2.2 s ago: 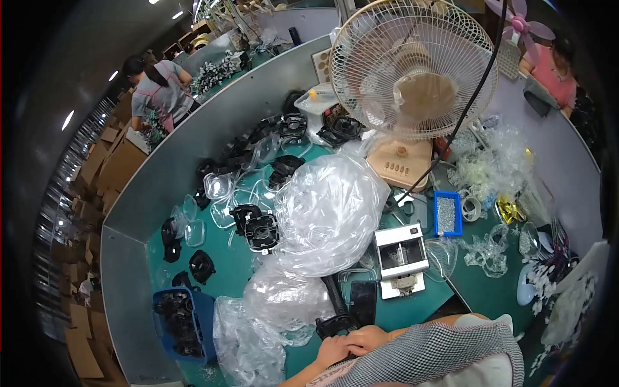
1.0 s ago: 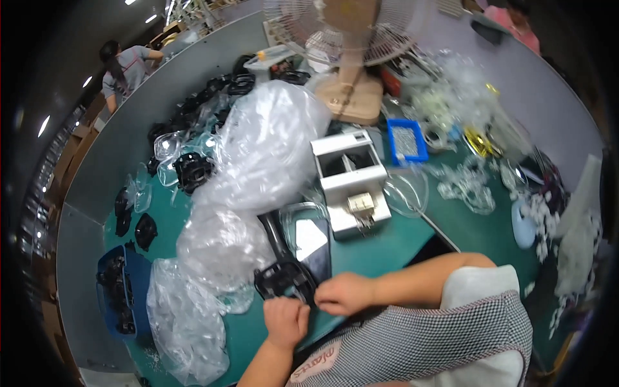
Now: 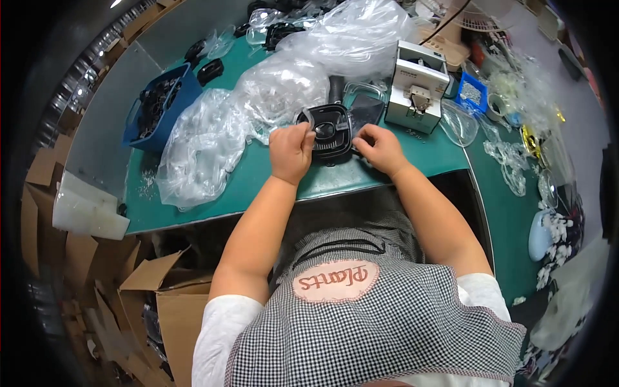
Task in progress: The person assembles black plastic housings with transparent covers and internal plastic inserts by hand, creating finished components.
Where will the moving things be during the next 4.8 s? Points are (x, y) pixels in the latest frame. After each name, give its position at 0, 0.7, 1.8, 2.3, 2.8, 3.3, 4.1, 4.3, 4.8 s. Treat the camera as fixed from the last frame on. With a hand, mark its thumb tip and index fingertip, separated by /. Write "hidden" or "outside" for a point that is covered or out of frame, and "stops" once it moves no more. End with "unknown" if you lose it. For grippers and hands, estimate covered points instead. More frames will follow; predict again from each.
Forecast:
black square plastic housing: (327, 131) (327, 131) (321, 116) (331, 76) (340, 78) (338, 81) (335, 86) (334, 84) (338, 81)
clear U-shaped plastic insert: (308, 118) (289, 125) (279, 124) (342, 84) (348, 103) stops
left hand: (318, 133)/(311, 129) (295, 122)/(288, 126) (295, 129)/(287, 126) (329, 95)/(330, 81) (332, 114)/(340, 98) stops
right hand: (355, 143)/(360, 142) (366, 125)/(366, 128) (337, 107)/(336, 105) (363, 72)/(344, 73) (380, 71)/(355, 71) (378, 73)/(353, 74) (373, 77)/(354, 76) (373, 76)/(353, 75) (383, 75)/(356, 71)

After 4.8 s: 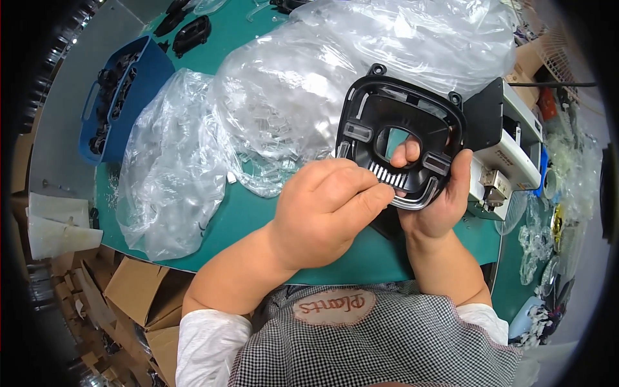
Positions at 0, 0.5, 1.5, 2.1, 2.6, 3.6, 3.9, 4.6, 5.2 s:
black square plastic housing: (399, 141) (395, 137) (394, 136) (393, 141) (401, 142) (395, 141) (394, 142) (399, 142) (378, 164)
clear U-shaped plastic insert: (398, 202) (399, 194) (395, 192) (389, 199) (398, 203) (389, 193) (388, 192) (388, 192) (306, 139)
left hand: (370, 200)/(388, 192) (373, 194)/(389, 185) (378, 191)/(386, 180) (372, 198)/(377, 186) (370, 197)/(391, 190) (367, 191)/(380, 182) (365, 192)/(376, 181) (369, 188)/(378, 179) (288, 127)/(285, 114)
right hand: (471, 151)/(433, 126) (463, 142)/(428, 126) (457, 141)/(431, 131) (458, 143)/(432, 133) (473, 149)/(437, 125) (459, 136)/(431, 130) (459, 136)/(431, 128) (460, 142)/(437, 135) (441, 131)/(399, 125)

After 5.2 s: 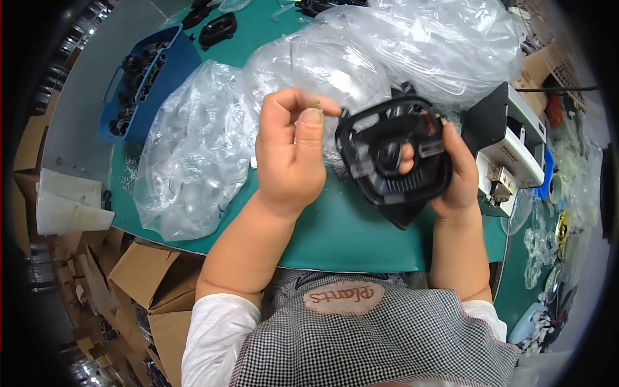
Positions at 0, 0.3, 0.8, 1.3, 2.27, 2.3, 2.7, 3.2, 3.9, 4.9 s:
black square plastic housing: (394, 153) (384, 184) (388, 124) (408, 112) (415, 124) (414, 123) (406, 126) stops
clear U-shaped plastic insert: (332, 123) (327, 110) (320, 93) (406, 166) (408, 176) (408, 176) (404, 170) stops
left hand: (317, 111)/(313, 100) (350, 128)/(359, 121) (311, 110)/(329, 107) (382, 164)/(393, 155) (386, 177)/(395, 165) (386, 177)/(395, 165) (386, 172)/(391, 159) (384, 172)/(392, 163) (381, 169)/(392, 161) (393, 179)/(401, 162)
right hand: (450, 124)/(413, 118) (426, 142)/(374, 144) (381, 188)/(394, 112) (464, 121)/(427, 104) (482, 146)/(441, 115) (482, 145)/(441, 115) (463, 134)/(431, 113) (464, 132)/(430, 113) (464, 133)/(437, 116) (466, 133)/(436, 117)

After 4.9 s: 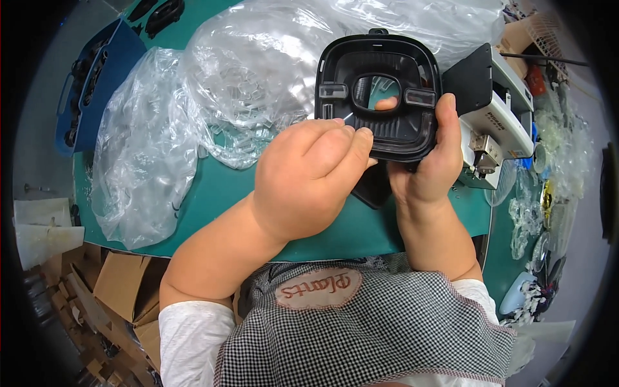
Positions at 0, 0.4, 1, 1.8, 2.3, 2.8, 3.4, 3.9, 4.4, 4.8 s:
black square plastic housing: (377, 96) (392, 83) (384, 88) (350, 52) (356, 153) (380, 87) (437, 65) (399, 165) (397, 144) (387, 134)
clear U-shaped plastic insert: (378, 146) (381, 127) (381, 146) (363, 108) (409, 142) (377, 35) (455, 21) (402, 147) (393, 114) (382, 93)
left hand: (360, 157)/(368, 136) (355, 140)/(332, 79) (337, 110)/(353, 111) (301, 79)/(331, 83) (320, 107)/(336, 98) (334, 102)/(323, 74) (226, 78)/(220, 75) (240, 42)/(237, 33) outside (116, 160)/(122, 158)
right hand: (446, 100)/(409, 82) (465, 99)/(423, 71) (463, 98)/(418, 72) (398, 100)/(387, 57) (417, 101)/(362, 78) (444, 88)/(395, 80) (488, 91)/(458, 69) (477, 178)/(405, 131) (469, 153)/(396, 98) (462, 141)/(400, 89)

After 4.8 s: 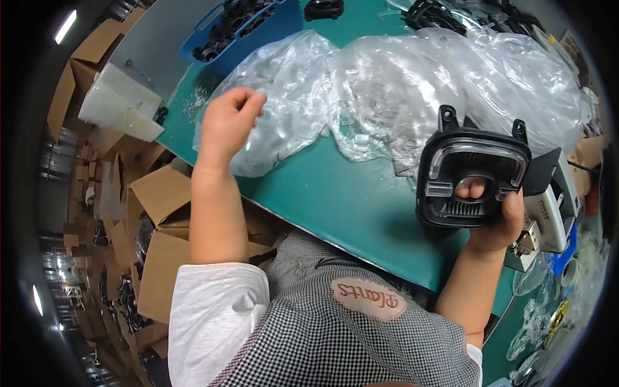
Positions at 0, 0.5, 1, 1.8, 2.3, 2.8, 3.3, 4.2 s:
black square plastic housing: (472, 179) (464, 168) (464, 169) (456, 169) (434, 151) (441, 154) (434, 150) (446, 148)
clear U-shaped plastic insert: (479, 150) (470, 136) (468, 137) (459, 136) (439, 117) (450, 120) (440, 119) (454, 115)
clear U-shaped plastic insert: hidden hidden (210, 162) (216, 76) (370, 166) (438, 166) (400, 199) (391, 189)
clear plastic bag of U-shaped inserts: (276, 102) (262, 100) (260, 104) (269, 105) stops
left hand: (260, 91)/(262, 94) (291, 134)/(281, 120) (285, 122)/(282, 118) (207, 78)/(207, 84) (353, 123)/(362, 122) (432, 128)/(432, 114) (419, 166)/(407, 157) (374, 192)/(384, 175)
right hand: (515, 200)/(490, 154) (505, 184)/(484, 148) (504, 185)/(481, 147) (497, 183)/(475, 145) (472, 150)/(454, 143) (466, 146)/(446, 141) (466, 146)/(448, 145) (475, 147)/(461, 139)

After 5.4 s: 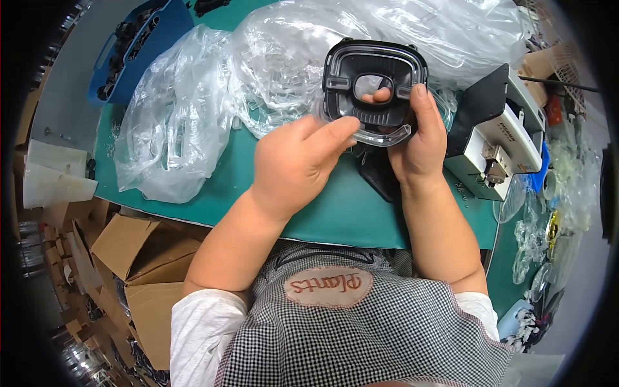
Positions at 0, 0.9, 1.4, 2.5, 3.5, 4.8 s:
black square plastic housing: (374, 89) (382, 96) (373, 100) (384, 108) (392, 111) (377, 98)
clear U-shaped plastic insert: (376, 52) (385, 54) (375, 60) (386, 65) (414, 69) (376, 55)
clear U-shaped plastic insert: (366, 136) (383, 158) (371, 149) (380, 156) (390, 152) (377, 148)
left hand: (345, 147)/(350, 127) (350, 154)/(370, 138) (347, 153)/(359, 136) (349, 155)/(366, 143) (371, 161)/(383, 143) (341, 116)/(354, 110)
right hand: (420, 84)/(393, 83) (447, 98)/(402, 91) (435, 98)/(391, 87) (442, 107)/(402, 100) (455, 105)/(412, 102) (453, 97)/(401, 89)

